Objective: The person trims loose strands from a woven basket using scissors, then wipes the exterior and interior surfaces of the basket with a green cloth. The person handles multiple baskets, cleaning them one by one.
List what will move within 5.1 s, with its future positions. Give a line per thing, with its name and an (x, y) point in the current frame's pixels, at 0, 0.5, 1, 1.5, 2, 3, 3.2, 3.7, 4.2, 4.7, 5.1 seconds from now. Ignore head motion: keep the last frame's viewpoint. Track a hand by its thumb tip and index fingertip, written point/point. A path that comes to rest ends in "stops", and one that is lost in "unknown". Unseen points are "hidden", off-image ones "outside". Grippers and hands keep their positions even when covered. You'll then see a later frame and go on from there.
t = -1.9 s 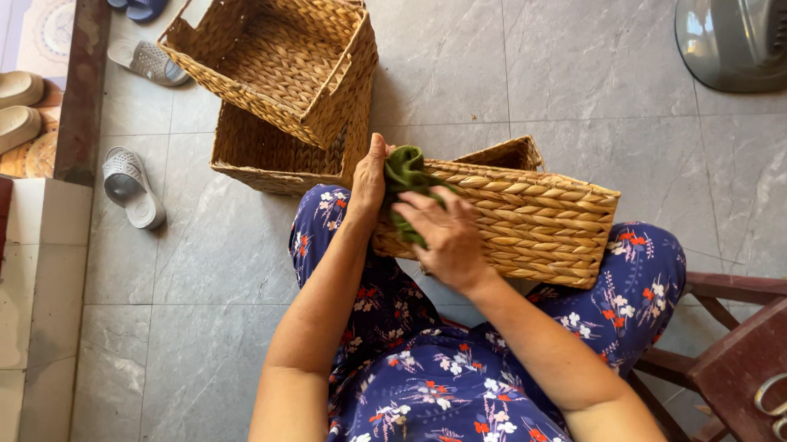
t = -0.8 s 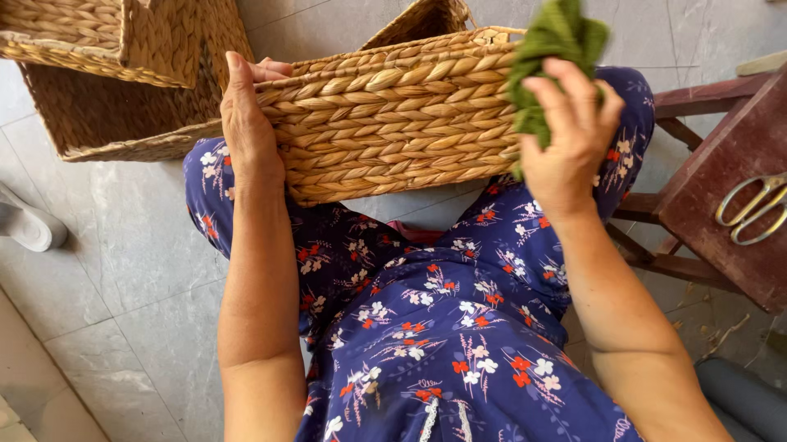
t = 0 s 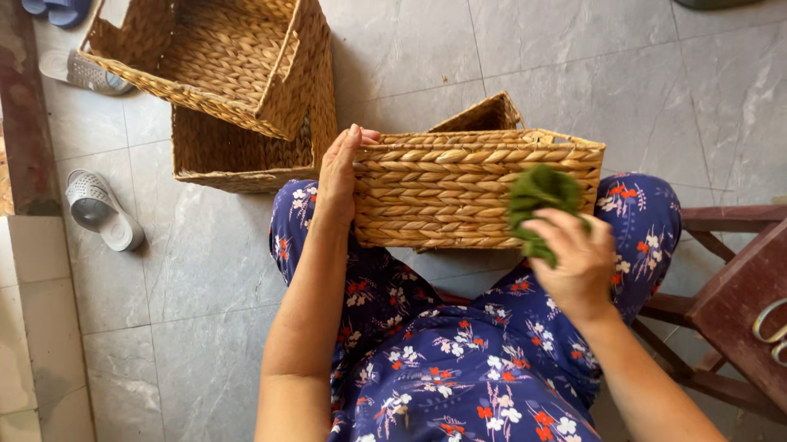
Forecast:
rectangular woven basket: (477, 189) (478, 191) (461, 185) (524, 170) (491, 172) (484, 176) (484, 185) (472, 183) stops
green cloth: (544, 206) (406, 200) (561, 202) (699, 197) (601, 197) (485, 159) (345, 230) (492, 174) (483, 155) (381, 235) (545, 176)
left hand: (355, 129)/(373, 144) (364, 133)/(374, 137) (566, 134)/(536, 145) (496, 81)/(493, 118) (403, 107)/(415, 139) (400, 133)/(398, 157) (401, 143)/(395, 165) (394, 136)/(385, 163) (394, 140)/(382, 166) (394, 132)/(386, 157) (388, 146)/(371, 172)
right hand: (525, 241)/(526, 223) (417, 253)/(403, 229) (549, 228)/(556, 207) (723, 212)/(742, 178) (608, 206)/(615, 180) (467, 202)/(465, 183) (377, 276)/(354, 255) (470, 217)/(493, 172) (502, 192)/(504, 162) (397, 275)/(379, 253) (547, 217)/(547, 194)

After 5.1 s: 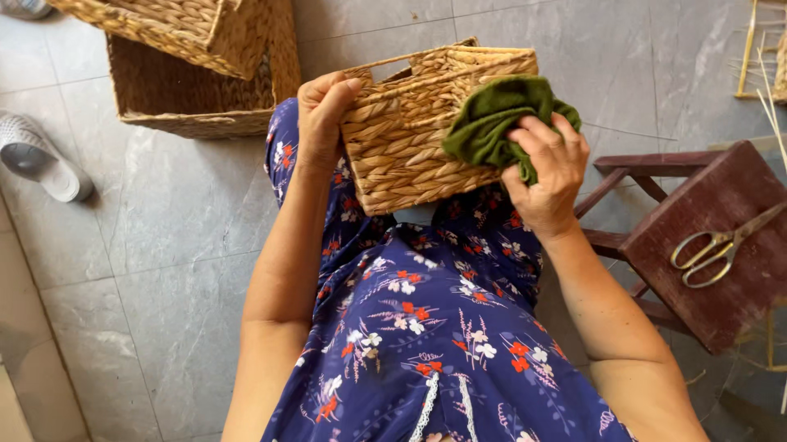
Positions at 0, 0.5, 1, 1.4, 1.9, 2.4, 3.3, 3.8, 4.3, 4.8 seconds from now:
rectangular woven basket: (437, 126) (442, 121) (443, 124) (444, 125) (444, 122) (443, 126) (442, 129) (428, 136) (422, 122) (438, 148)
green cloth: (507, 120) (358, 146) (410, 122) (414, 137) (395, 155) (470, 134) (503, 117) (547, 157) (597, 132) (578, 194)
left hand: (353, 86)/(336, 114) (348, 81)/(338, 105) (356, 80)/(348, 107) (361, 88)/(350, 115) (360, 75)/(352, 102) (365, 85)/(353, 114) (375, 76)/(371, 101) (526, 72)/(498, 81) (346, 5)/(352, 63) (309, 45)/(328, 76)
right hand: (506, 160)/(507, 138) (383, 184)/(369, 162) (404, 169)/(394, 149) (435, 174)/(425, 158) (407, 197)/(397, 184) (492, 159)/(485, 147) (525, 123)/(530, 108) (575, 131)/(565, 111) (634, 110)/(627, 80) (590, 168)/(578, 145)

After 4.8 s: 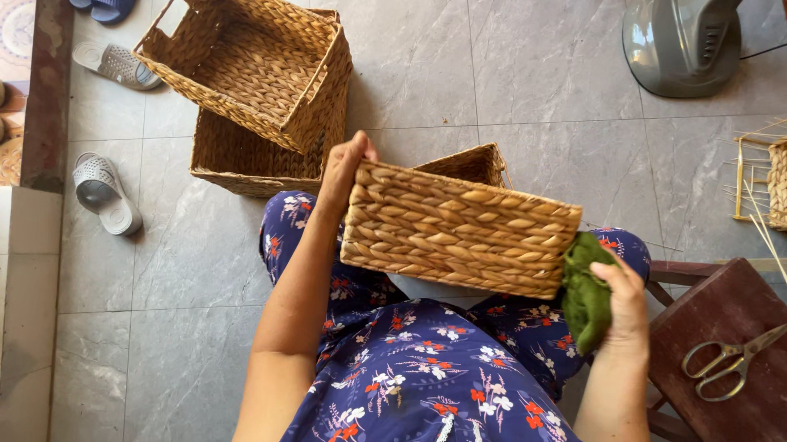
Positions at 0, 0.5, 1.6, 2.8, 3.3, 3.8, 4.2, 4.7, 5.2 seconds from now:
rectangular woven basket: (459, 230) (467, 218) (458, 211) (460, 224) (465, 215) (452, 217) (459, 220) (477, 226) (476, 225)
green cloth: (587, 289) (578, 233) (509, 196) (561, 250) (382, 215) (556, 226) (537, 219) (458, 227) (491, 211)
left hand: (363, 136)/(373, 160) (360, 162)/(357, 187) (366, 167)/(368, 184) (387, 176)/(389, 186) (381, 175)/(380, 186) (386, 166)/(378, 182) (400, 158)/(393, 174) (407, 170)/(407, 184) (409, 165)/(408, 179)
right hand: (597, 265)/(586, 243) (586, 244)/(598, 218) (503, 219)/(502, 201) (583, 240)/(596, 221) (382, 247)/(370, 222) (578, 228)/(587, 209) (532, 230)/(537, 216) (469, 232)/(465, 214) (468, 241)/(469, 224)

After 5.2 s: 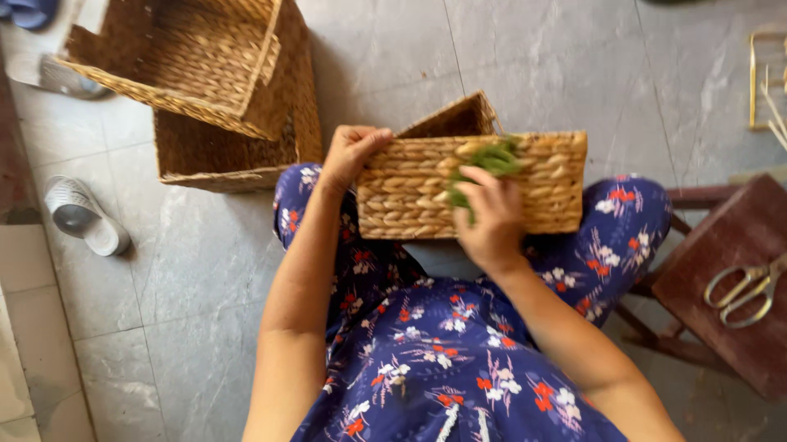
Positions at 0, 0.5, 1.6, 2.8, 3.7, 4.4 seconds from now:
rectangular woven basket: (471, 185) (467, 184) (407, 173) (465, 176) (467, 178) (473, 180)
green cloth: (484, 169) (511, 190) (524, 145) (361, 167) (350, 206) (478, 166)
left hand: (388, 132)/(391, 147) (381, 136)/(373, 157) (341, 121)/(339, 136) (340, 117)/(360, 137) (360, 124)/(367, 146) (383, 128)/(376, 152)
right hand: (464, 205)/(462, 187) (511, 226)/(505, 209) (495, 184)/(497, 178) (348, 213)/(350, 189) (349, 245)/(345, 225) (462, 208)/(458, 191)

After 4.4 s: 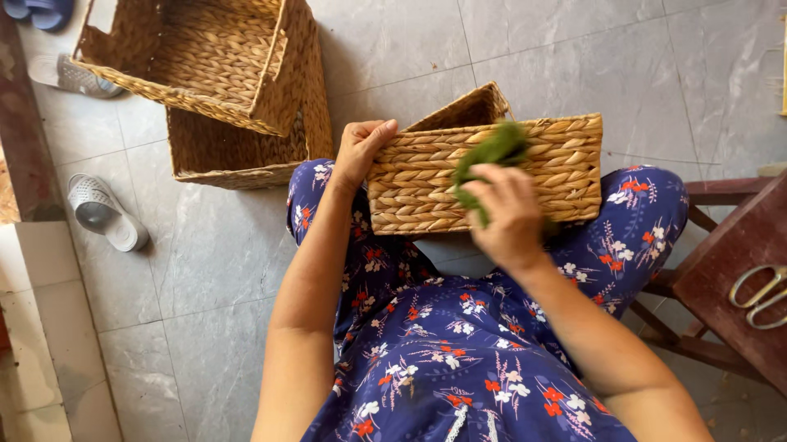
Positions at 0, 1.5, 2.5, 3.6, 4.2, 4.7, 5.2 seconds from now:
green cloth: (489, 162) (505, 184) (556, 166) (531, 148) (430, 190) (468, 152) (515, 139)
left hand: (393, 123)/(386, 148) (398, 129)/(391, 152) (404, 120)/(409, 139) (399, 115)/(406, 136) (394, 122)/(397, 145) (392, 117)/(394, 143) (394, 117)/(402, 141)
right hand: (473, 205)/(470, 188) (516, 203)/(515, 182) (575, 152)/(581, 132) (504, 181)/(520, 149) (444, 229)/(433, 203) (448, 194)/(447, 177) (517, 162)/(515, 142)

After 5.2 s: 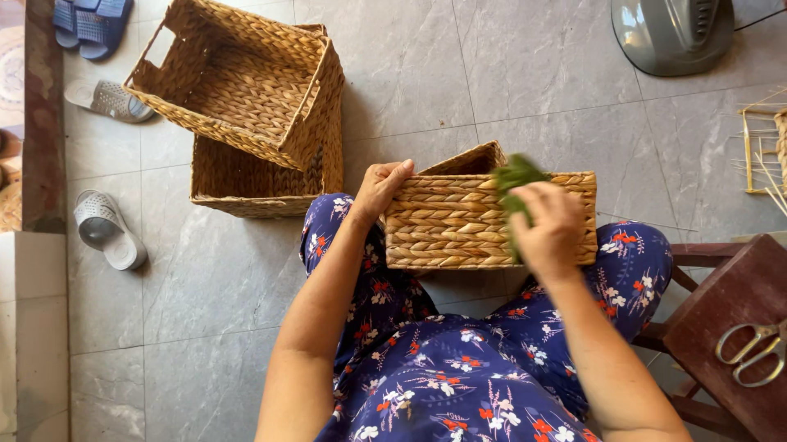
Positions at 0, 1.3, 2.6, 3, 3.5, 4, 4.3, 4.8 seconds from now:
rectangular woven basket: (489, 221) (487, 218) (472, 216) (523, 222) (491, 229) stops
green cloth: (518, 190) (480, 182) (613, 254) (646, 244) (584, 241) (427, 220) (494, 204) (446, 223)
left hand: (409, 162)/(413, 184) (408, 160)/(408, 183) (565, 164)/(544, 170) (464, 139)/(450, 167) (428, 172)/(431, 188) (431, 177)/(421, 201) (426, 174)/(411, 198) (426, 165)/(416, 190)
right hand: (519, 211)/(518, 193) (456, 218)/(456, 203) (650, 259)/(650, 237) (666, 231)/(660, 212) (588, 223)/(596, 209) (419, 277)/(425, 244) (503, 235)/(502, 214) (441, 271)/(438, 256)

